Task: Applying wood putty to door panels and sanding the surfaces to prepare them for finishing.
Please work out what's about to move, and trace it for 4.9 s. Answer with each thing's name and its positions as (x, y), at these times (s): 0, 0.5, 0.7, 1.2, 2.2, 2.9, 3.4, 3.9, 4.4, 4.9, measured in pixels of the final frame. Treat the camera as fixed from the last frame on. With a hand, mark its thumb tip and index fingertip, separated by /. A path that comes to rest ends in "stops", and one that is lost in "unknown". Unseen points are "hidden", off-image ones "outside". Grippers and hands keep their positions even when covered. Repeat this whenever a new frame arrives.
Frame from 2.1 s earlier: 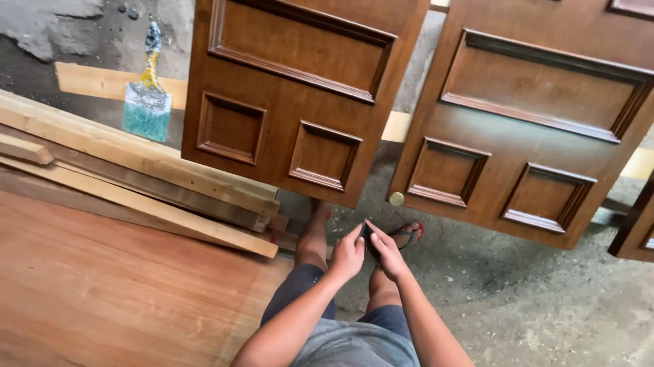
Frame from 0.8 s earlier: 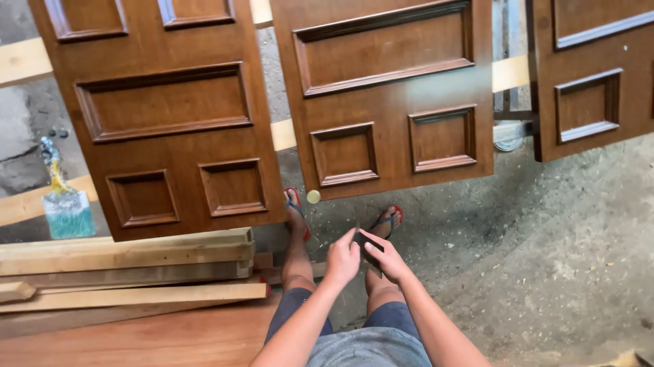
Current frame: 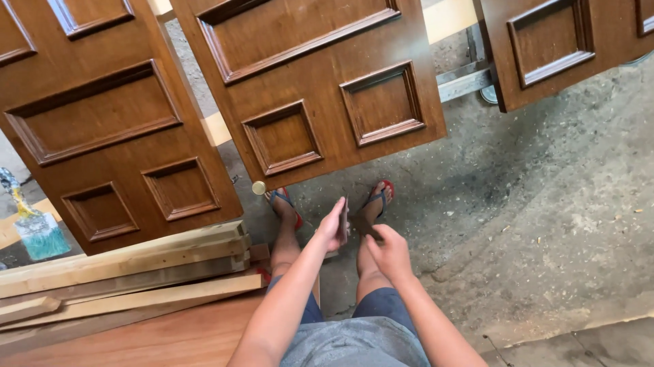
wide metal putty scraper with wooden grip: (343, 221) (341, 246) (334, 252) (313, 273) (377, 249) (393, 252) (402, 243) (427, 240) (477, 204) (485, 182)
small metal putty scraper with wooden grip: (365, 225) (397, 206) (378, 224) (340, 238) (387, 245) (402, 246) (412, 238) (439, 239) (491, 203) (574, 153)
left hand: (345, 197)/(351, 211) (356, 222)/(357, 240) (344, 224)/(341, 228) (331, 236)/(331, 242) (357, 224)/(355, 200) unknown
right hand: (368, 237)/(369, 229) (400, 209)/(403, 201) (393, 222)/(387, 213) (348, 240)/(348, 246) (387, 238)/(387, 239) (404, 241)/(404, 241) (415, 233)/(414, 233) (444, 234)/(443, 237) (495, 198)/(500, 208) (572, 156)/(573, 149)

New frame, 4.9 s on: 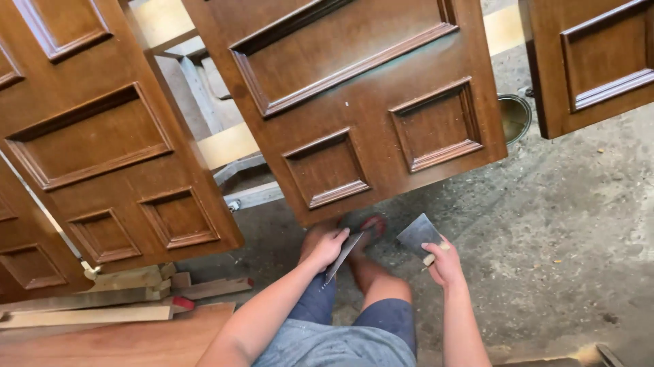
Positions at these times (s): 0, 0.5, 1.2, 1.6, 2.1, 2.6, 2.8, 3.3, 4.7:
wide metal putty scraper with wooden grip: (342, 256) (389, 239) (471, 274) (455, 245) (445, 245) (478, 263) (478, 260) (492, 265) (499, 249)
small metal putty scraper with wooden grip: (421, 238) (473, 211) (548, 214) (522, 215) (485, 225) (521, 162) (530, 136) hidden (560, 139)
left hand: (351, 227)/(352, 232) (388, 215)/(397, 233) (484, 243)/(487, 263) (457, 236)/(445, 228) (446, 242)/(437, 235) (467, 265)/(459, 258) (467, 263)/(461, 259) (479, 265)/(474, 262) (492, 250)/(482, 240)
right hand: (417, 242)/(423, 233) (471, 210)/(472, 207) (549, 221)/(551, 215) (524, 222)/(524, 211) (492, 232)/(487, 219) (523, 173)/(524, 151) (542, 144)/(526, 133) (494, 115)/(492, 118) (565, 146)/(575, 145)

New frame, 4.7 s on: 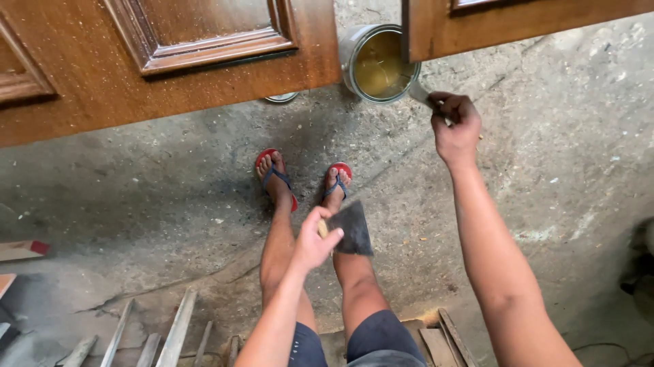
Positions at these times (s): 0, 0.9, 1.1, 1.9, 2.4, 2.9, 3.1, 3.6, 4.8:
wide metal putty scraper with wooden grip: (347, 229) outside outside hidden hidden hidden hidden hidden hidden
small metal putty scraper with wooden grip: (432, 103) outside hidden outside outside hidden hidden hidden hidden
left hand: (339, 230)/(332, 217) outside outside unknown
right hand: (435, 113)/(445, 113) outside unknown

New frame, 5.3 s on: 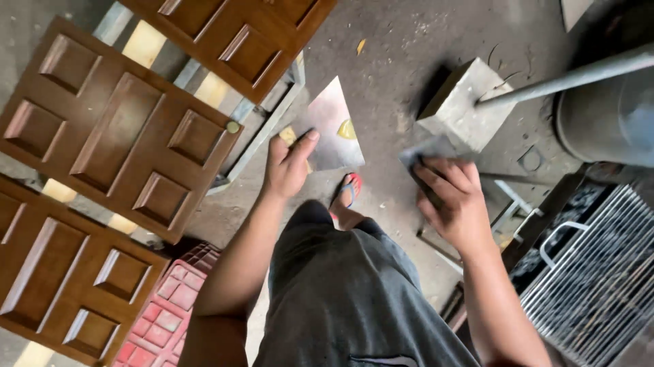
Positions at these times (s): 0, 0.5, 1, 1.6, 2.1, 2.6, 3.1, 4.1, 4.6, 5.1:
wide metal putty scraper with wooden grip: (325, 131) outside (358, 11) outside outside outside outside (331, 47) outside outside
small metal putty scraper with wooden grip: (425, 161) outside outside outside outside outside outside outside outside outside
left hand: (320, 125)/(317, 146) outside outside outside outside outside outside (304, 40)/(283, 50) outside outside
right hand: (419, 186)/(412, 170) outside outside outside outside outside outside outside outside outside

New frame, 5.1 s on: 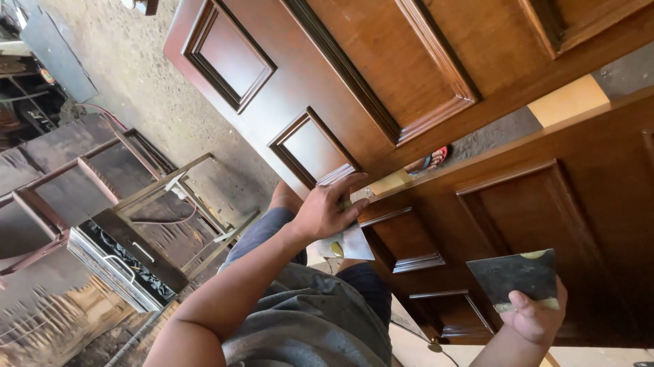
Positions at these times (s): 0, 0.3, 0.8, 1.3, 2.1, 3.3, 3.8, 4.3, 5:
wide metal putty scraper with wooden grip: (345, 243) (338, 263) (296, 269) (295, 261) (351, 308) (365, 322) (334, 268) (350, 319) (293, 275)
small metal putty scraper with wooden grip: (515, 280) (524, 281) (538, 276) (479, 319) (505, 322) (567, 349) (554, 366) (534, 360) (502, 280)
left hand: (366, 203)/(366, 175) (362, 226)/(364, 196) (318, 234)/(323, 216) (317, 238)/(301, 238) (358, 278)/(342, 238) (375, 289)/(365, 259) (341, 235)/(344, 214) (362, 283)/(364, 279) (309, 248)/(310, 247)
right hand: (516, 294)/(528, 259) (524, 294)/(540, 258) (530, 290)/(555, 265) (468, 328)/(492, 309) (502, 337)/(520, 322) (567, 364)/(588, 338) outside/(577, 355) outside (497, 293)/(505, 263)

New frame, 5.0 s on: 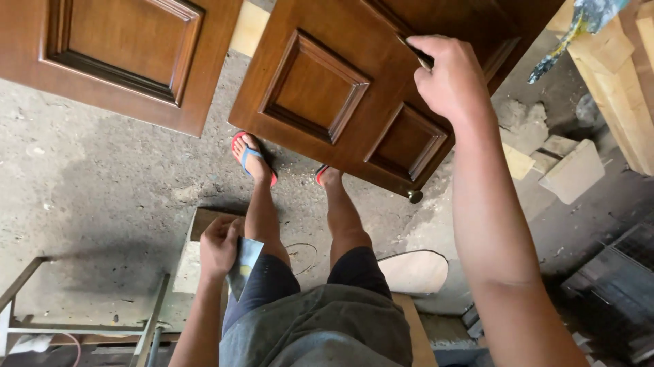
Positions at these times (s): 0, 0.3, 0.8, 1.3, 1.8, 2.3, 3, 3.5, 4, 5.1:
wide metal putty scraper with wooden grip: (243, 265) (243, 266) (255, 255) (280, 254) (276, 256) (282, 249) (279, 250) (283, 249) (302, 258) (463, 196)
small metal putty scraper with wooden grip: (419, 54) (403, 57) (446, 89) (445, 85) (426, 82) (415, 96) (435, 81) (406, 101) (547, 113) (608, 58)
left hand: (237, 223)/(239, 224) (239, 224)/(241, 226) (247, 211)/(256, 210) (270, 214)/(279, 218) (268, 215)/(278, 219) (278, 208)/(283, 223) (276, 209)/(284, 214) (280, 207)/(279, 225) (314, 215)/(303, 230) (457, 154)/(452, 158)
right hand: (424, 67)/(410, 39) (408, 76)/(403, 43) (458, 110)/(441, 76) (450, 98)/(439, 68) (426, 100)/(428, 70) (425, 117)/(420, 83) (444, 96)/(433, 65) (415, 118)/(408, 89) (548, 131)/(547, 98) (598, 67)/(608, 45)

